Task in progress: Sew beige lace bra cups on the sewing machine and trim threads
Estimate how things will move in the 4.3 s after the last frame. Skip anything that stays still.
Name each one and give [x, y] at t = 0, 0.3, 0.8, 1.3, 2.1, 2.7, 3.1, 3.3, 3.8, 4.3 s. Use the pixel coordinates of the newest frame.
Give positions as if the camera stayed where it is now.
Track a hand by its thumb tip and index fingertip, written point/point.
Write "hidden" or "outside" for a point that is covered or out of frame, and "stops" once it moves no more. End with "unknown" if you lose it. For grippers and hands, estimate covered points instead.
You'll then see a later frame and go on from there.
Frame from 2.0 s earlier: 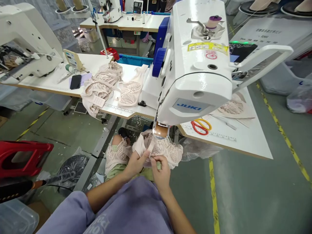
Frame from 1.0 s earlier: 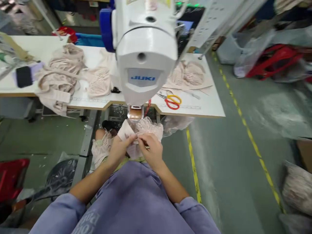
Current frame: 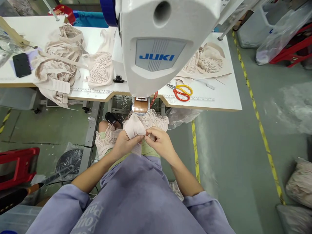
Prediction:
beige lace bra: [137, 127] [136, 125] [139, 128] [138, 127] [140, 126] [140, 126] [142, 124] [133, 116] [135, 110] [136, 110]
left hand: [144, 135]/[141, 140] [139, 132]/[137, 135] [145, 140]/[145, 140] [142, 137]/[140, 141] [145, 136]/[138, 141] [146, 130]/[143, 130] [107, 133]/[123, 113] [124, 133]/[127, 105] [133, 122]/[141, 110] [138, 122]/[143, 107]
right hand: [146, 137]/[145, 138] [148, 136]/[146, 137] [151, 141]/[153, 140] [148, 139]/[146, 140] [146, 138]/[147, 138] [146, 132]/[147, 134] [149, 124]/[145, 123] [147, 111]/[148, 114] [146, 107]/[146, 112] [146, 105]/[144, 106]

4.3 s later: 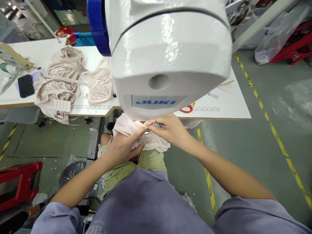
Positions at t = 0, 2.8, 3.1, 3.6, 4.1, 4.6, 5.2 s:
beige lace bra: [137, 130] [139, 130] [139, 131] [153, 150] [145, 151] [146, 150] [144, 147]
red and yellow scissors: [187, 107] [187, 107] [187, 107] [187, 107] [187, 107] [187, 107] [180, 111]
left hand: [141, 143]/[145, 127] [143, 138]/[142, 122] [146, 140]/[132, 120] [160, 177]/[160, 156] unknown
right hand: [148, 125]/[145, 126] [146, 106]/[144, 104] [151, 108]/[151, 103] [161, 146]/[156, 147] [150, 151]/[147, 151] [147, 154]/[144, 153] [181, 112]/[182, 105]

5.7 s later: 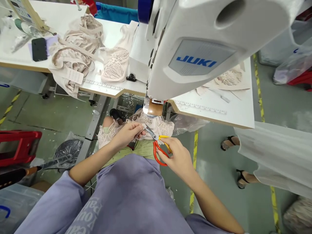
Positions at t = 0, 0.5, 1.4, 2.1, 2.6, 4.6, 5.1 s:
beige lace bra: [145, 129] [145, 129] [143, 129] [152, 126] [150, 131] [146, 113] [145, 113]
red and yellow scissors: [159, 144] [157, 145] [153, 144] [177, 127] [198, 93] stops
left hand: [146, 126]/[144, 134] [144, 126]/[143, 134] [143, 125]/[140, 133] [144, 123]/[139, 131] [158, 134]/[151, 139] [152, 123]/[154, 105] [151, 122]/[154, 105]
right hand: [160, 149]/[160, 141] [158, 148]/[158, 140] [154, 148]/[154, 139] [175, 130]/[175, 124] [151, 135]/[147, 129] unknown

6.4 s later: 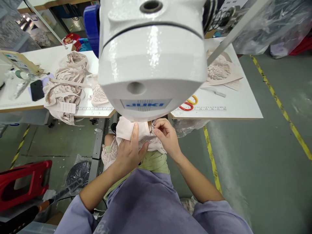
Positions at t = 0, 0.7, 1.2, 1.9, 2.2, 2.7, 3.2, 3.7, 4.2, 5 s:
beige lace bra: [137, 133] [145, 145] [155, 151] [154, 160] [153, 159] [155, 161] [163, 158] [158, 157] [159, 137] [151, 140]
left hand: [146, 142]/[137, 123] [161, 171]/[153, 149] [153, 172]/[162, 154] [149, 169]/[149, 175] [150, 169]/[150, 176] [150, 172]/[150, 178] [163, 182]/[151, 153] [121, 152]/[118, 148] [94, 141]/[97, 142] [106, 158]/[104, 158]
right hand: [154, 129]/[156, 130] [158, 146]/[156, 150] [162, 164]/[162, 170] [160, 173]/[160, 176] [159, 171]/[158, 174] [159, 172]/[158, 175] [174, 165]/[171, 164] [184, 170]/[178, 163] [250, 153]/[251, 158] [150, 144]/[156, 135]

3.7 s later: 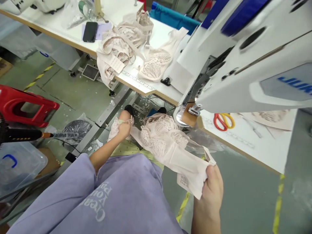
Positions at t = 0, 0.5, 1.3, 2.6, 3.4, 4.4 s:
beige lace bra: [166, 148] [180, 133] [162, 133] [165, 131] stops
beige lace bra: hidden hidden [123, 128] [185, 175] [168, 154] [160, 157]
beige lace bra: [271, 118] [271, 118] [271, 118] [271, 118] [287, 88] [268, 173]
left hand: [135, 127]/[133, 123] [125, 103]/[125, 105] [118, 124]/[115, 124] [181, 141]/[176, 147] [162, 145]/[150, 146] [151, 151]/[148, 133]
right hand: [210, 165]/[201, 159] [272, 185]/[265, 190] [166, 134]/[173, 130] [203, 175]/[198, 178] [262, 98]/[259, 96] [301, 201]/[284, 183]

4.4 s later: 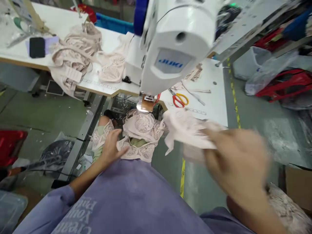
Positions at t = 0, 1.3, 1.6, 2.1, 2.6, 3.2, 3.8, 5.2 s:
beige lace bra: [136, 150] [131, 150] [132, 149] [139, 143] [149, 140] [170, 127] [153, 131] [146, 119]
beige lace bra: [190, 130] [148, 124] [148, 124] [148, 124] [148, 124] [148, 124] [148, 124] hidden
beige bra strap: hidden hidden hidden hidden hidden [196, 67] [209, 61] [153, 105]
left hand: [127, 146]/[121, 131] [129, 142]/[126, 142] [135, 138]/[129, 143] [142, 134]/[137, 140] [151, 126]/[144, 134] [162, 112]/[161, 122] [155, 118]/[158, 116] [141, 108]/[146, 103]
right hand: [204, 140]/[196, 132] [132, 143]/[132, 134] [136, 135]/[135, 135] [145, 128]/[144, 129] [160, 116]/[156, 118] [193, 69]/[194, 71] [217, 49]/[211, 58] [156, 100]/[155, 100]

